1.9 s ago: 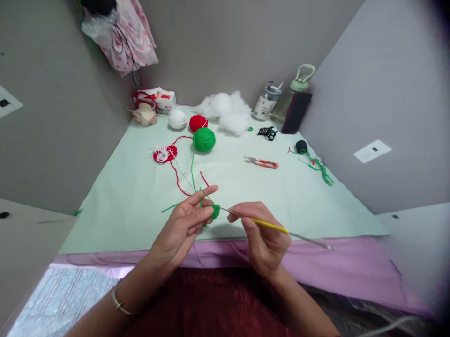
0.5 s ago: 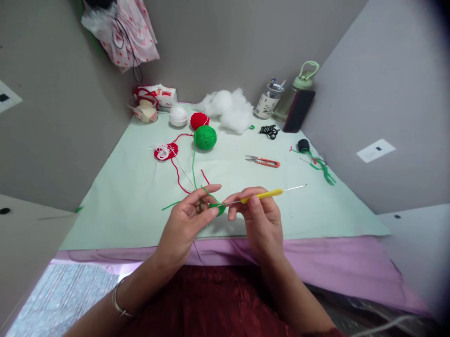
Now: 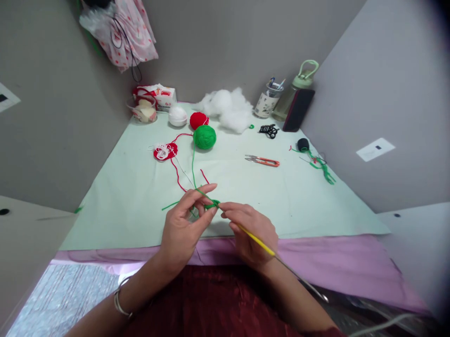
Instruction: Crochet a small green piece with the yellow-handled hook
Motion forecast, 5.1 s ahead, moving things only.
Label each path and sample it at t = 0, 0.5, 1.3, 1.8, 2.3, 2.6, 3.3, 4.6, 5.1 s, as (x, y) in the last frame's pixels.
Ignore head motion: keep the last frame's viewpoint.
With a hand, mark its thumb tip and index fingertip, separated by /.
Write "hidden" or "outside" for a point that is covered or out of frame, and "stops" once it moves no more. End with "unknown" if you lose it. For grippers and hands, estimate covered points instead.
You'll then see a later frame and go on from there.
yellow-handled crochet hook: (257, 242) (256, 244) (273, 207) (262, 197) (257, 220) (268, 206) (245, 232) (255, 195) (265, 196)
small green crochet piece: (212, 205) (213, 204) (221, 214) (217, 218) (221, 208) (216, 204) (221, 213) stops
left hand: (217, 206)/(216, 189) (217, 204)/(213, 186) (223, 210)/(223, 188) (222, 211)/(229, 191) (224, 201)/(220, 181) (221, 198)/(220, 180) (227, 203)/(222, 182) (230, 218)/(230, 199) (223, 210)/(223, 189)
right hand: (230, 223)/(220, 217) (227, 224)/(217, 216) (250, 205)/(237, 206) (252, 196)/(241, 200) (229, 211)/(218, 202) (245, 201)/(233, 198) (226, 209)/(218, 200) (247, 193)/(239, 199) (253, 195)/(241, 200)

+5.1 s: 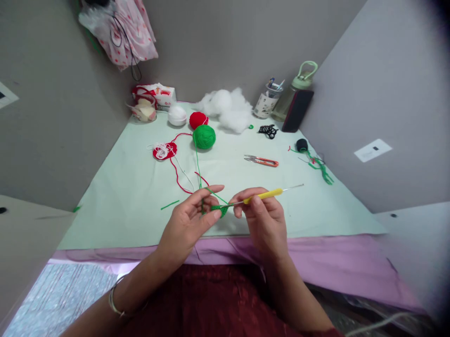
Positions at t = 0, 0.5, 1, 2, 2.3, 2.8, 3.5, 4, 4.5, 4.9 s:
yellow-handled crochet hook: (264, 196) (272, 201) (269, 226) (263, 208) (262, 222) (257, 195) (254, 245) (263, 208) (263, 205) (260, 200)
right hand: (252, 194)/(240, 200) (252, 201)/(239, 203) (240, 217)/(227, 215) (235, 205)/(225, 201) (235, 211)/(227, 202) (245, 193)/(233, 196) (227, 224)/(215, 213) (240, 205)/(228, 205) (242, 203)/(230, 205) (243, 200)/(232, 199)

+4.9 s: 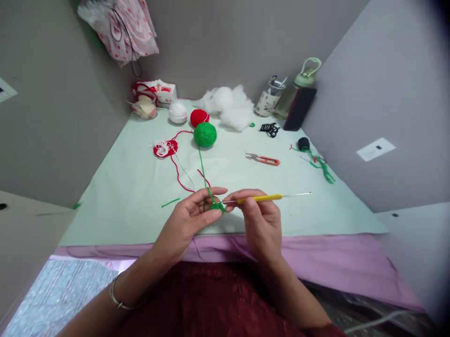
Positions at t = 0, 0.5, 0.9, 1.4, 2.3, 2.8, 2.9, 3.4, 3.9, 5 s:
yellow-handled crochet hook: (262, 198) (262, 210) (259, 198) (267, 205) (274, 211) (275, 214) (273, 215) (264, 226) (263, 214) (258, 214)
left hand: (225, 209)/(225, 191) (228, 211)/(224, 186) (227, 209)/(217, 177) (227, 209)/(218, 178) (221, 205)/(219, 182) (222, 206)/(219, 183) (221, 206)/(216, 183) (222, 204)/(222, 184) (225, 207)/(220, 179) (224, 207)/(216, 176)
right hand: (244, 198)/(233, 197) (239, 205)/(228, 202) (247, 196)/(237, 196) (248, 201)/(237, 200) (249, 204)/(238, 203) (248, 209)/(234, 208) (247, 211)/(233, 208) (238, 213)/(228, 205) (236, 208)/(226, 206) (229, 210)/(222, 206)

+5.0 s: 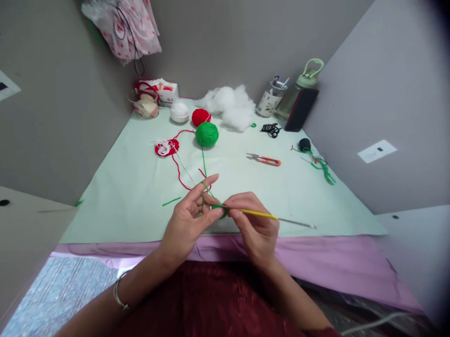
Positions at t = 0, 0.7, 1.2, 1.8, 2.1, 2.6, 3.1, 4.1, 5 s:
yellow-handled crochet hook: (259, 213) (266, 199) (277, 208) (275, 207) (270, 208) (269, 208) (270, 199) (265, 209) (272, 203)
small green crochet piece: (221, 211) (223, 210) (221, 209) (222, 212) (225, 216) (227, 210) (221, 210) (222, 208) (229, 216)
left hand: (226, 207)/(217, 175) (227, 203)/(224, 180) (225, 202)/(223, 180) (226, 207)/(221, 178) (226, 211)/(218, 172) (228, 208)/(220, 177) (223, 206)/(218, 178) (228, 206)/(225, 181) (234, 220)/(234, 190)
right hand: (230, 210)/(224, 205) (245, 198)/(237, 197) (253, 203)/(245, 204) (250, 204)/(240, 205) (244, 208)/(234, 210) (242, 203)/(235, 201) (252, 199)/(240, 203) (235, 203)/(226, 202) (255, 205)/(247, 209)

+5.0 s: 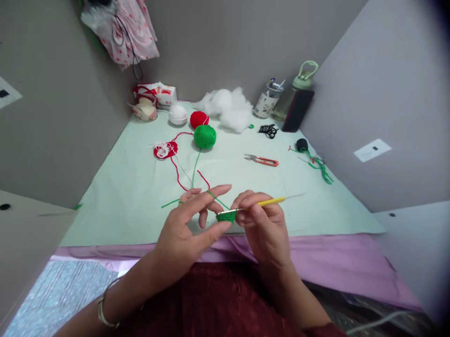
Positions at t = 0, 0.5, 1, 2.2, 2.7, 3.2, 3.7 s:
yellow-handled crochet hook: (268, 202) (267, 196) (264, 234) (260, 195) (259, 195) (267, 194) (268, 192)
small green crochet piece: (226, 216) (219, 209) (214, 205) (215, 218) (222, 210) (224, 212) (220, 208)
left hand: (232, 220)/(231, 190) (221, 208)/(221, 186) (218, 208)/(225, 192) (219, 214)/(231, 192) (224, 213)/(226, 189) (225, 213)/(224, 187) (221, 207)/(223, 186)
right hand: (252, 205)/(244, 209) (248, 196)/(236, 201) (231, 218)/(219, 213) (248, 194)/(241, 203) (250, 197)/(242, 204) (257, 190)/(247, 199) (256, 189)/(244, 200)

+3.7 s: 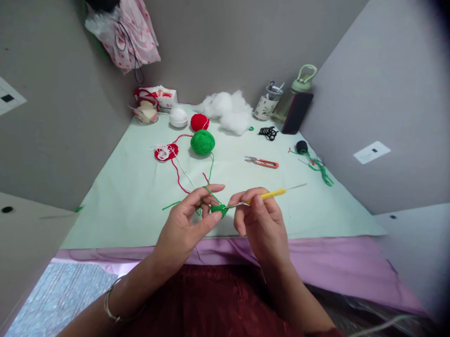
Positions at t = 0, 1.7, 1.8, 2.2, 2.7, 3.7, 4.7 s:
yellow-handled crochet hook: (268, 195) (255, 211) (257, 215) (216, 252) (220, 254) (220, 265) (221, 262)
small green crochet piece: (220, 211) (220, 214) (217, 216) (181, 241) (188, 244) (186, 253) (186, 250)
green yarn ball: (202, 143) (202, 143) (202, 143) (202, 143) (202, 143) (209, 144) (219, 143)
left hand: (222, 210)/(223, 189) (226, 210)/(225, 192) (221, 202)/(219, 199) (183, 221)/(183, 229) (160, 277)/(176, 264) (187, 237)/(190, 240) (188, 233)/(190, 237)
right hand: (256, 192)/(244, 203) (228, 206)/(219, 204) (223, 206)/(213, 203) unknown

